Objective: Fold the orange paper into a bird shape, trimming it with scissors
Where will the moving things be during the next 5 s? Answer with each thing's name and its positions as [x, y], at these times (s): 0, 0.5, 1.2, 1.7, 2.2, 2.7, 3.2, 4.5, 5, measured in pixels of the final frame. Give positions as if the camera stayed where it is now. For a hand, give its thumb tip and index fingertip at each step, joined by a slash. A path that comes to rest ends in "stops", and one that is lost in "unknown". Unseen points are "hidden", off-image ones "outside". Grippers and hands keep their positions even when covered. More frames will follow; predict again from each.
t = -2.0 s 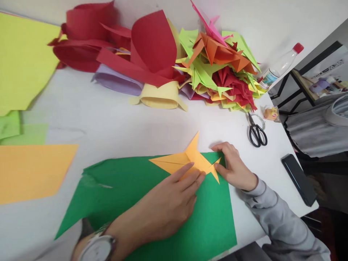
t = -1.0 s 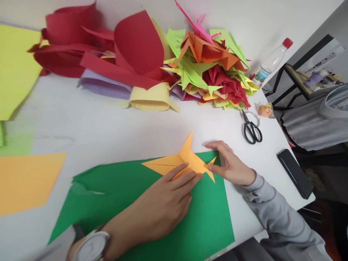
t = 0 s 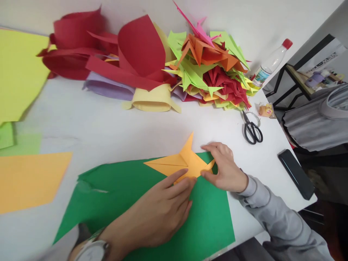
folded orange paper bird: [188, 162] [188, 162] [191, 164] [192, 164] [193, 163] [193, 163] [191, 163] [195, 165] [193, 167]
left hand: [194, 205]/[190, 201] [194, 204]/[190, 200] [195, 206]/[193, 197] [197, 207]/[191, 202] [197, 206]/[193, 200] [195, 207]/[190, 202] [191, 207]/[192, 201] [182, 194]/[198, 193] [163, 161]/[168, 159]
right hand: [202, 174]/[201, 149] [211, 170]/[199, 148] [204, 169]/[200, 147] [209, 170]/[199, 148] [201, 177]/[197, 150] [206, 173]/[197, 150] [196, 181]/[197, 149] [217, 157]/[211, 149] [213, 159]/[210, 152]

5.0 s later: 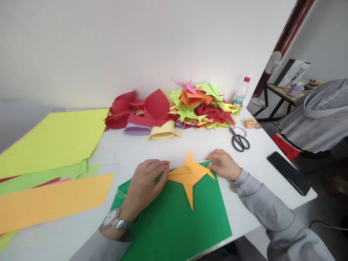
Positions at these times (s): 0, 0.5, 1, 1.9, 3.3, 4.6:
folded orange paper bird: [190, 174] [190, 175] [191, 155] [193, 174] [192, 170] [179, 161]
left hand: [168, 169]/[172, 169] [164, 166]/[168, 164] [164, 160]/[164, 152] [197, 176]/[198, 181] [191, 172]/[187, 167] [189, 172]/[185, 164]
right hand: [207, 168]/[204, 162] [202, 178]/[206, 171] [204, 161]/[211, 160] [198, 172]/[216, 174] [193, 181]/[190, 182] [198, 179]/[194, 178]

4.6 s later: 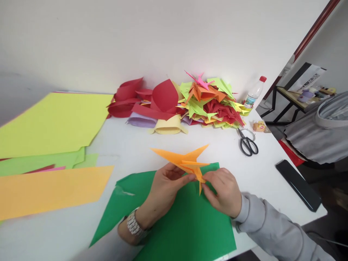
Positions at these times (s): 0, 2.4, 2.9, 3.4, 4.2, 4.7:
folded orange paper bird: [186, 162] [189, 194] [175, 169] [179, 173] [184, 170] [186, 170]
left hand: [197, 176]/[193, 165] [193, 183]/[197, 177] [189, 175]/[186, 159] [189, 184]/[189, 160] [202, 183]/[202, 175] [199, 185]/[198, 192]
right hand: [205, 183]/[201, 181] [208, 185]/[202, 185] [204, 187]/[207, 165] [209, 175]/[203, 184] [207, 178]/[201, 181] [206, 183]/[200, 186]

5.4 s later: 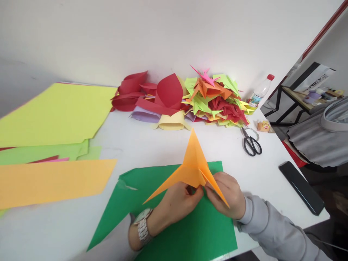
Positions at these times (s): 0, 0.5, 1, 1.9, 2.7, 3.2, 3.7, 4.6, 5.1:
folded orange paper bird: [194, 170] [195, 172] [198, 167] [197, 170] [200, 173] [192, 169] [191, 168] [196, 174] [200, 179]
left hand: [201, 186]/[193, 196] [196, 184]/[200, 190] [199, 186]/[199, 196] [201, 189]/[198, 199] [207, 189]/[206, 175] [200, 169]/[196, 167] [198, 169]/[194, 165] [198, 168]/[199, 173] [204, 174]/[202, 184]
right hand: [209, 187]/[201, 186] [206, 187]/[200, 183] [205, 182]/[209, 182] [211, 181]/[212, 184] [206, 185]/[209, 181] [203, 187]/[202, 180] [203, 192]/[200, 182] [201, 184]/[204, 192] [203, 180]/[212, 195]

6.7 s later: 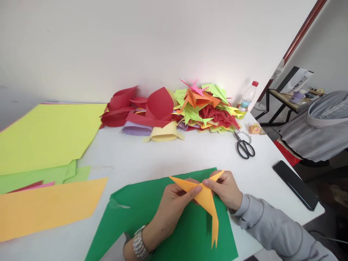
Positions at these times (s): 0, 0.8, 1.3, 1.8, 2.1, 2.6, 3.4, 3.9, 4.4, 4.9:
folded orange paper bird: [202, 194] [199, 193] [201, 191] [202, 192] [202, 191] [200, 193] [200, 193] [201, 194] [194, 184] [192, 183]
left hand: [203, 188]/[203, 192] [191, 173]/[192, 189] [179, 168]/[184, 177] [184, 168]/[182, 187] [170, 163]/[171, 186] [200, 184]/[199, 196] [182, 170]/[189, 191] [206, 195]/[201, 201] [196, 183]/[194, 186] [197, 183]/[195, 187]
right hand: [203, 181]/[211, 194] [200, 190]/[194, 190] [202, 187]/[198, 187] [200, 188]/[196, 187] [202, 188]/[196, 185] [201, 189]/[197, 194] [201, 191]/[197, 193] [205, 180]/[199, 193] [199, 188]/[205, 193] [199, 196]/[205, 194]

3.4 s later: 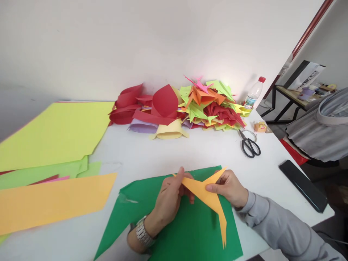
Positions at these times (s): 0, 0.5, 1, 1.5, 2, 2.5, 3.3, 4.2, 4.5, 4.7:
folded orange paper bird: [206, 191] [206, 192] [199, 182] [197, 181] [200, 183] [202, 184] [201, 189] [205, 188] [210, 177] [204, 184]
left hand: [187, 167]/[195, 188] [212, 193]/[206, 199] [202, 181]/[199, 183] [202, 181]/[200, 185] [203, 181]/[201, 188] [196, 176]/[200, 186] [175, 180]/[189, 173] [206, 207]/[215, 211] [193, 186]/[174, 169] [206, 192]/[203, 187]
right hand: [206, 189]/[202, 190] [210, 179]/[204, 191] [204, 186]/[210, 191] [205, 194]/[210, 192] [204, 195]/[210, 196] [203, 190]/[209, 197] [214, 184]/[209, 185] [214, 183]/[210, 183] [217, 182]/[211, 186] [206, 191]/[209, 204]

